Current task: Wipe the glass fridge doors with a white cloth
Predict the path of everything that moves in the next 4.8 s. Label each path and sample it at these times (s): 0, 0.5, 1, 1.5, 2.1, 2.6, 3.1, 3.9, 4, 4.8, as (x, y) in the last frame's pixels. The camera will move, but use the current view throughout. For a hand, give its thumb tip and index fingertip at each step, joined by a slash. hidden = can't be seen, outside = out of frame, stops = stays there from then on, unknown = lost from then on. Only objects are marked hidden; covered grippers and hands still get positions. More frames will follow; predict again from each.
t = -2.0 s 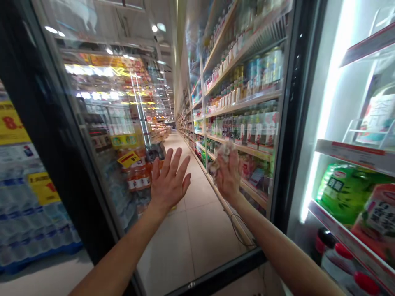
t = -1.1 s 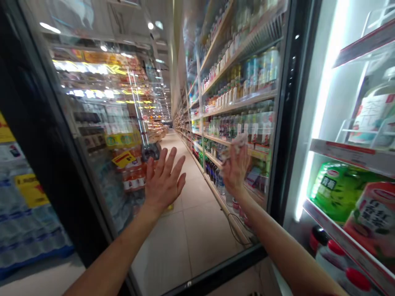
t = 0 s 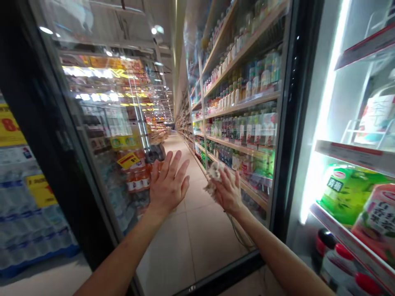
white cloth: (215, 176) (229, 168) (244, 156) (254, 147) (246, 145) (236, 143) (212, 160) (243, 143) (211, 156) (243, 145)
right hand: (222, 184)/(217, 172) (227, 180)/(225, 166) (236, 170)/(236, 156) (242, 159)/(245, 145) (237, 160)/(242, 144) (228, 161)/(232, 145) (215, 173)/(214, 157) (230, 159)/(236, 142) (213, 171)/(211, 155) (232, 161)/(235, 145)

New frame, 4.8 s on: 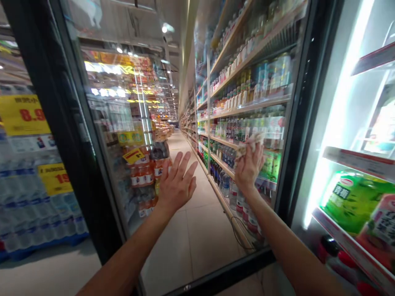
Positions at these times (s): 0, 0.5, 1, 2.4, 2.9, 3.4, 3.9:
white cloth: (251, 146) (242, 150) (219, 162) (233, 136) (220, 134) (212, 156) (199, 158)
left hand: (193, 177)/(198, 162) (193, 176)/(198, 163) (193, 176)/(197, 163) (194, 177)/(199, 163) (225, 151)/(230, 134) (212, 168)/(218, 152) (196, 167)/(204, 150)
right hand: (239, 162)/(243, 147) (234, 166)/(237, 151) (222, 175)/(219, 161) (232, 153)/(235, 135) (239, 153)/(246, 136) (232, 157)/(237, 141) (233, 158)/(237, 142)

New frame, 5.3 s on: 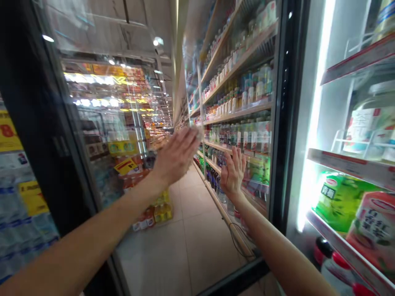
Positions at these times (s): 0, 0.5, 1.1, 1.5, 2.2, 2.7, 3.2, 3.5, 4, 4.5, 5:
white cloth: (191, 138) (189, 125) (209, 165) (207, 148) (204, 151) (182, 140) (175, 185) (119, 159) (176, 187) (201, 181) (200, 154)
black-framed glass fridge door: (175, 148) (176, 147) (174, 148) (174, 148) (172, 148) (175, 147) (182, 151) (184, 150) (187, 150) (180, 151) (177, 149)
left hand: (193, 156)/(201, 141) (197, 152)/(205, 137) (208, 177)/(219, 165) (209, 165)/(218, 152) (206, 170)/(217, 158) (190, 171)/(200, 157) (168, 199)/(181, 188) (141, 186)/(147, 168) (170, 197)/(183, 186) (200, 186)/(212, 176) (200, 170)/(211, 158)

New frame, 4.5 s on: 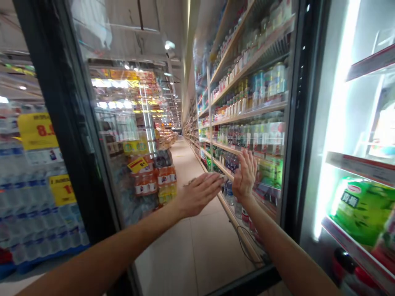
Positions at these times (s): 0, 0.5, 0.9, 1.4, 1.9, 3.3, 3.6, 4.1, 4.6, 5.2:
white cloth: (212, 180) (211, 154) (217, 171) (218, 152) (222, 156) (236, 174) (227, 181) (210, 200) (204, 201) (209, 196)
left hand: (211, 185)/(223, 175) (210, 170)/(221, 158) (216, 181)/(227, 172) (217, 172)/(227, 161) (218, 173)/(226, 155) (195, 186)/(197, 168) (195, 186)/(197, 169) (192, 198)/(196, 182) (181, 218)/(185, 203) (151, 233)/(146, 219)
right hand: (238, 169)/(240, 153) (239, 170)/(241, 153) (239, 170)/(241, 153) (240, 171)/(242, 154) (224, 177)/(226, 159) (234, 183)/(229, 173) (227, 191)/(221, 180) (213, 210)/(205, 202) (207, 211)/(201, 200) (203, 209)/(198, 198)

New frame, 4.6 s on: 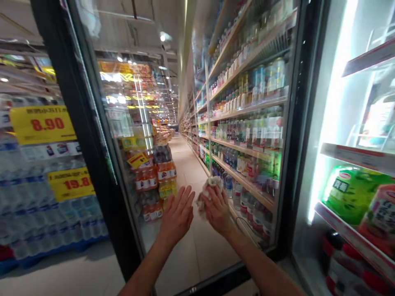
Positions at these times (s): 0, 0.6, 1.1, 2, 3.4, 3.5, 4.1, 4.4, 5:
white cloth: (210, 192) (215, 187) (219, 186) (248, 180) (250, 167) (246, 164) (213, 183) (237, 162) (208, 182)
left hand: (190, 207)/(194, 193) (162, 221)/(159, 207) (162, 223)/(159, 208) (180, 213)/(179, 201) stops
right hand: (214, 201)/(207, 190) (210, 199)/(205, 188) (211, 199)/(206, 188) (239, 192)/(239, 180) (239, 179)/(239, 166) (234, 179)/(235, 165) (218, 190)/(212, 179) (227, 179)/(228, 165) (213, 189)/(205, 180)

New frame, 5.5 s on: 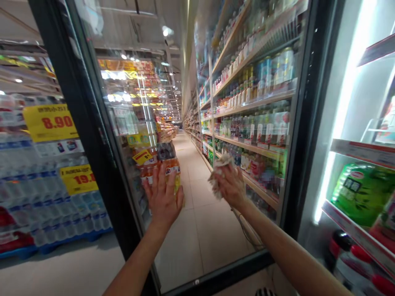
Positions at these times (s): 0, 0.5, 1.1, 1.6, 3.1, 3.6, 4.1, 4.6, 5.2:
white cloth: (222, 173) (249, 155) (244, 148) (234, 156) (164, 131) (187, 155) (199, 174) (205, 136) (217, 124)
black-framed glass fridge door: (198, 145) (202, 144) (199, 144) (199, 143) (208, 142) (208, 143) (205, 143) (200, 142) (195, 138)
left hand: (180, 185)/(176, 169) (180, 187)/(177, 171) (180, 187)/(177, 172) (182, 187)/(181, 171) (177, 164)/(185, 150) (181, 170)/(194, 161) (190, 176)/(204, 165) (205, 154)/(213, 135) (222, 143)/(228, 126)
right hand: (222, 180)/(215, 170) (237, 166)/(236, 153) (231, 166)/(229, 152) (230, 170)/(234, 154) (233, 165)/(235, 150) (233, 165)/(234, 151) (233, 166)/(235, 151) (234, 168)/(236, 154) (246, 165)/(251, 150)

